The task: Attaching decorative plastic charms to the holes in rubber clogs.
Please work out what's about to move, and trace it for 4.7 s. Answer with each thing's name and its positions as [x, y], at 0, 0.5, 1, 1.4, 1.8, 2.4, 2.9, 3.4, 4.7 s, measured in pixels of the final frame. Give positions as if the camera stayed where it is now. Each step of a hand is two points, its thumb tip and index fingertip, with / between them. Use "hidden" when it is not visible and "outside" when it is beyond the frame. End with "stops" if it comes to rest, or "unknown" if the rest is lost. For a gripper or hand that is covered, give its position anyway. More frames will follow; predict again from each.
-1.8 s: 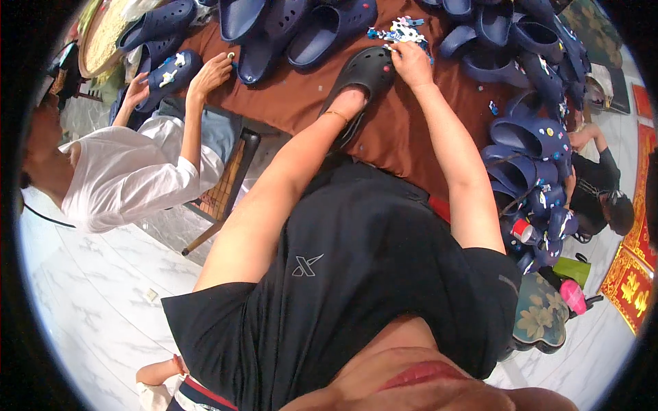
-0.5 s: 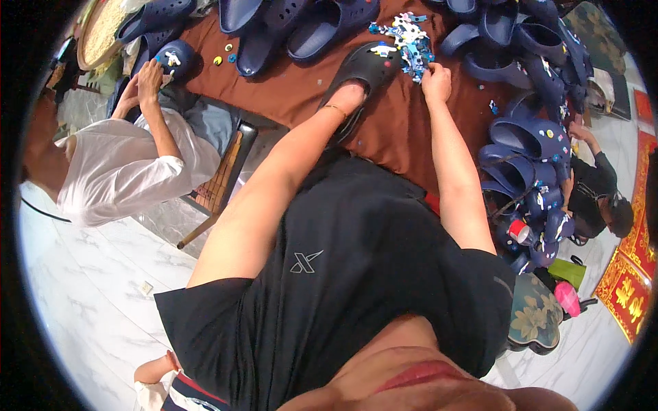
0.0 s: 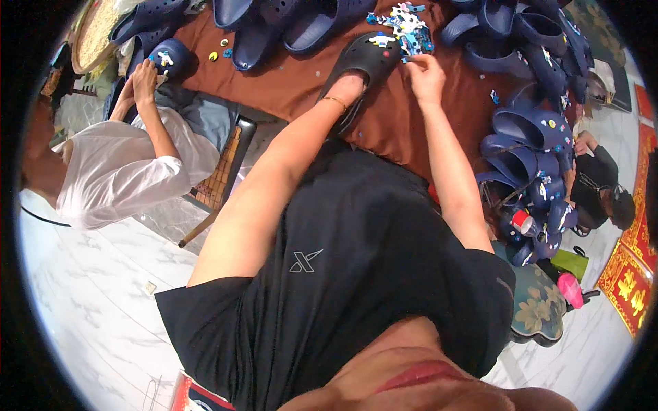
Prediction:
brown oval charm: [406, 61] [380, 66] [376, 66] [381, 69] stops
small white and blue charm: hidden hidden hidden hidden [406, 58] [350, 48] stops
right hand: [410, 63]/[414, 59] [384, 75]/[385, 69] [380, 73]/[376, 69] [419, 70]/[421, 64] [413, 57]/[416, 54] [354, 48]/[355, 43] [358, 44]/[364, 36] [394, 31]/[391, 26] [354, 51]/[350, 48]

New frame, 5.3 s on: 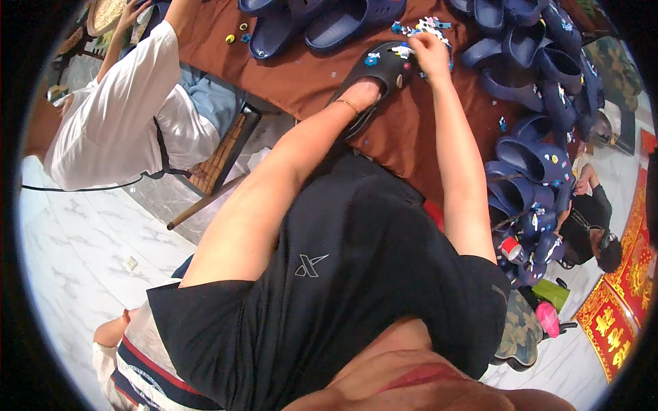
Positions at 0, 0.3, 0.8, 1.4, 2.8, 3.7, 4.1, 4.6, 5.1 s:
small dark blue charm: hidden hidden [429, 76] [410, 59] stops
right hand: [408, 42]/[410, 42] [437, 84]/[437, 84] [423, 78]/[431, 78] [412, 61]/[412, 60] [409, 58]/[413, 65] [407, 63]/[414, 69] [405, 63]/[412, 70] stops

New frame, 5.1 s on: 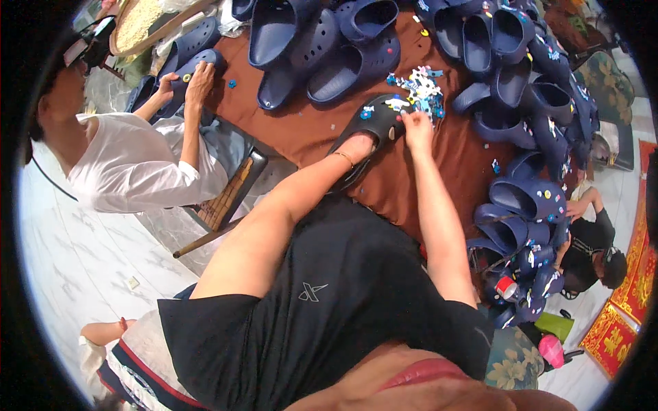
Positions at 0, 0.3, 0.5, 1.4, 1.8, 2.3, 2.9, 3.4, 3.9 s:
black rubber clog: [372, 126] [378, 117] [385, 103] outside stops
navy clog with lettering and charms: hidden hidden hidden [492, 31] [519, 30] [363, 109] [349, 133] [370, 128] [369, 129]
white and yellow charm: [397, 103] [399, 92] [411, 71] hidden hidden hidden hidden hidden hidden
brown oval charm: [392, 133] [398, 123] [410, 111] hidden hidden hidden hidden hidden hidden
small white and blue charm: [368, 109] [369, 101] [377, 84] hidden hidden hidden hidden hidden hidden
round blue charm: [366, 115] [367, 108] [374, 94] hidden hidden hidden hidden hidden hidden
small dark blue charm: [402, 111] [406, 99] [420, 81] hidden hidden hidden hidden hidden hidden
left hand: [374, 144]/[373, 137] [379, 141]/[378, 135] [385, 129]/[384, 122] [376, 165]/[383, 147] [376, 167]/[383, 150] [389, 167]/[398, 157] [362, 160]/[355, 160] [364, 151]/[357, 151] [368, 151]/[362, 153]
right hand: [402, 116]/[405, 123] [362, 173]/[376, 156] [364, 161]/[383, 139] [501, 48]/[512, 62] [516, 52]/[513, 54] [393, 171]/[392, 153] [385, 178]/[386, 175] [431, 123]/[438, 118] [392, 111]/[389, 106]

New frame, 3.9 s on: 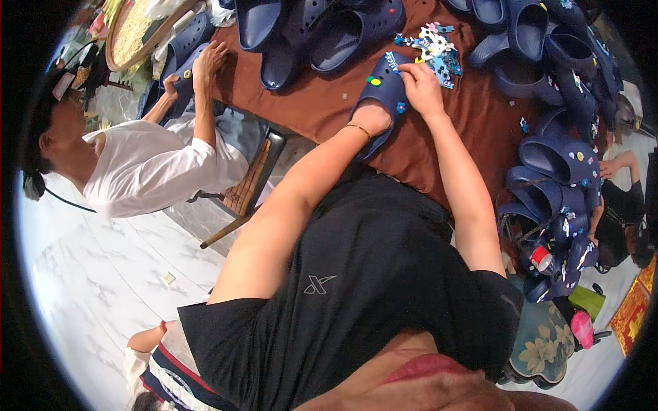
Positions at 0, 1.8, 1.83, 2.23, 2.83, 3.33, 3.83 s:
small grey round charm: hidden hidden hidden hidden [445, 67] [386, 69] hidden
left hand: [386, 118]/[381, 120] [384, 118]/[378, 121] [384, 118]/[379, 121] [384, 119]/[379, 122] [387, 119]/[382, 121] [392, 118]/[387, 120] [403, 107]/[407, 91]
right hand: [404, 73]/[401, 68] [456, 84]/[457, 80] [457, 83]/[458, 80] [451, 77]/[452, 70] [447, 70]/[446, 67] [390, 69]/[394, 68] [385, 76]/[395, 68]

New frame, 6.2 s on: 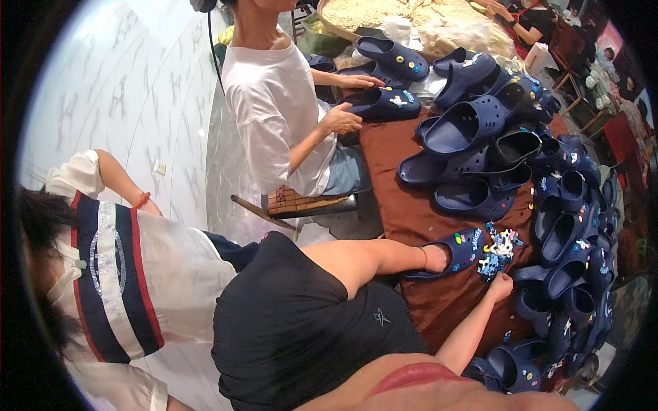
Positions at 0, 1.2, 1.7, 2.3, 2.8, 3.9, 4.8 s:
navy clog with lettering and charms: hidden hidden hidden [444, 249] [446, 249] [517, 123] [489, 125]
blue flower charm: hidden [479, 281] [474, 281] [458, 262] [458, 261] hidden hidden
right hand: [501, 272]/[503, 276] [486, 279]/[480, 281] [478, 281]/[480, 279] [458, 262]/[458, 265] [458, 265]/[455, 275] [460, 277]/[454, 281] [502, 289]/[495, 287]

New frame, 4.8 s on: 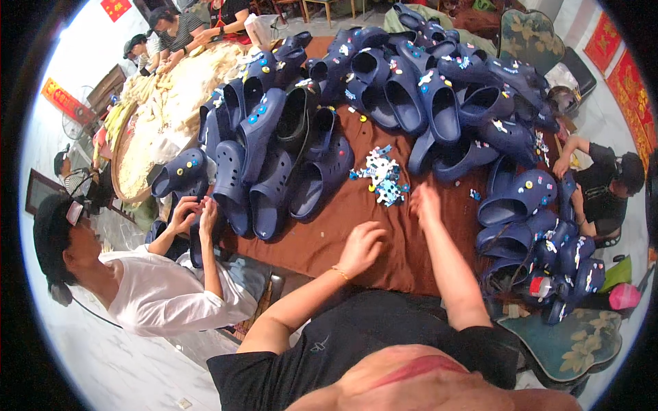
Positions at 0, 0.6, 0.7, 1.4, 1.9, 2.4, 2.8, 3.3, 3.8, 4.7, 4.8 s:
left hand: [379, 243]/[384, 230] [503, 352]/[500, 347] [497, 368]/[492, 363] [503, 339]/[505, 320] [515, 329]/[509, 311] [517, 298]/[520, 300] [495, 329]/[511, 326] [498, 306]/[519, 291] [495, 322]/[516, 305] [484, 320]/[510, 316] [491, 321]/[515, 317]
right hand: [422, 185]/[418, 191] [454, 138]/[444, 151] [455, 138]/[447, 151] [462, 130]/[450, 147] [463, 128]/[449, 144] [463, 131]/[448, 147] [462, 131]/[448, 147] [462, 130]/[449, 147] [462, 132]/[449, 148] [458, 136]/[444, 152] [457, 135]/[445, 151]

